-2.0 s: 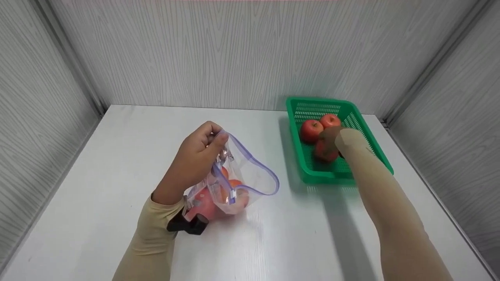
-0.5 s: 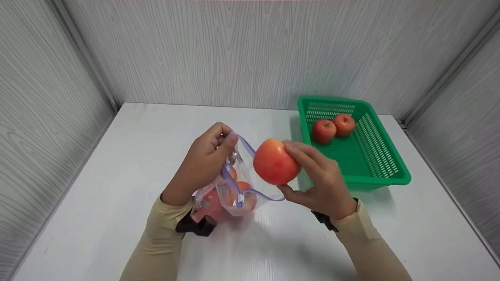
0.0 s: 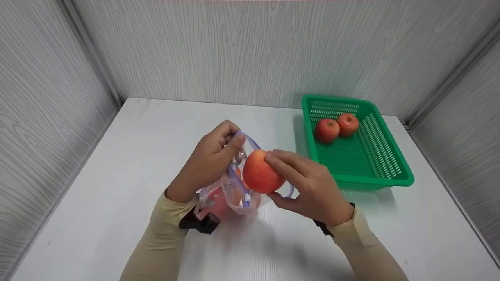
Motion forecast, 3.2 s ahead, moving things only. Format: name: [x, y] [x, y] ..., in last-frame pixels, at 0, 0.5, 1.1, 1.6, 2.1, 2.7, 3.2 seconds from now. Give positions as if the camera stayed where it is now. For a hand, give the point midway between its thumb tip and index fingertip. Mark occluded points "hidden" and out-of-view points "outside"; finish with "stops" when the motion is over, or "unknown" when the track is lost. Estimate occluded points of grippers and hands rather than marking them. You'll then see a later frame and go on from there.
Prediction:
clear zip bag with purple seal: [233, 186] [235, 185] [243, 177] [241, 173] [239, 174] [240, 177] hidden
red-orange apple: [263, 172] [248, 171] [237, 171] [232, 167] [230, 168] [231, 171] hidden
left hand: [241, 136] [242, 136] [231, 128] [226, 123] [227, 124] [231, 128] unknown
right hand: [263, 174] [255, 165] [282, 144] [285, 142] [286, 143] [293, 147] unknown

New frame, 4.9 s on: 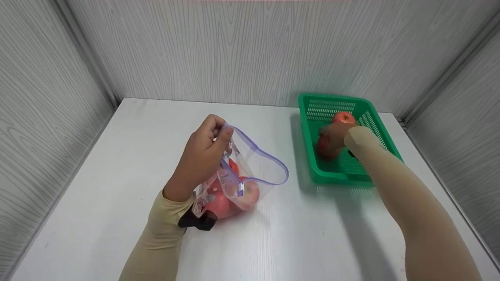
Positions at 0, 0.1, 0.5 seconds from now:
deep red apple: hidden [328, 149] [328, 120]

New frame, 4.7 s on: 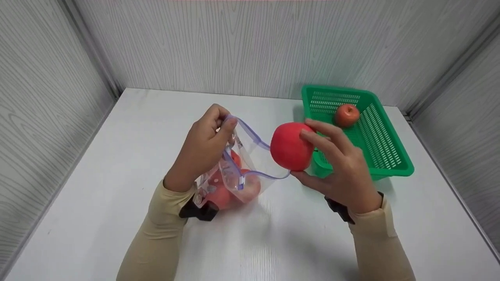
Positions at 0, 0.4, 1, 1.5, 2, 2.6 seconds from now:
clear zip bag with purple seal: [237, 168] [238, 169] [236, 177] [239, 178] [240, 167] [241, 166]
deep red apple: [292, 146] [285, 151] [262, 160] [257, 162] [254, 176] [256, 172]
left hand: [231, 119] [232, 120] [241, 125] [242, 123] [229, 115] [229, 115]
right hand: [293, 149] [286, 156] [262, 164] [256, 165] [289, 140] [295, 135]

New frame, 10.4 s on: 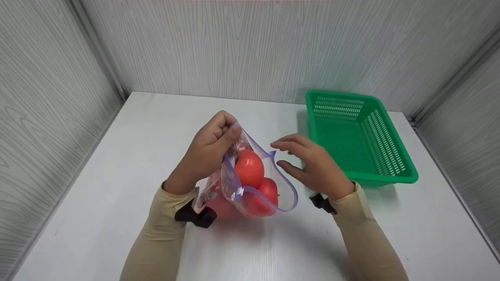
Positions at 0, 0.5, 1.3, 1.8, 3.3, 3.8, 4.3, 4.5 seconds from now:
clear zip bag with purple seal: [244, 178] [243, 183] [243, 180] [241, 180] [259, 174] [261, 170] [260, 165] hidden
deep red apple: [260, 197] [258, 205] [253, 201] [249, 199] [287, 183] [286, 172] [285, 169] hidden
red-orange apple: [248, 169] [251, 176] [247, 169] [250, 166] [232, 177] [236, 172] [235, 168] hidden
left hand: [237, 128] [244, 134] [238, 130] [231, 136] [206, 134] [206, 129] [204, 124] unknown
right hand: [272, 153] [268, 172] [272, 158] [275, 151] [325, 139] [322, 132] [317, 126] unknown

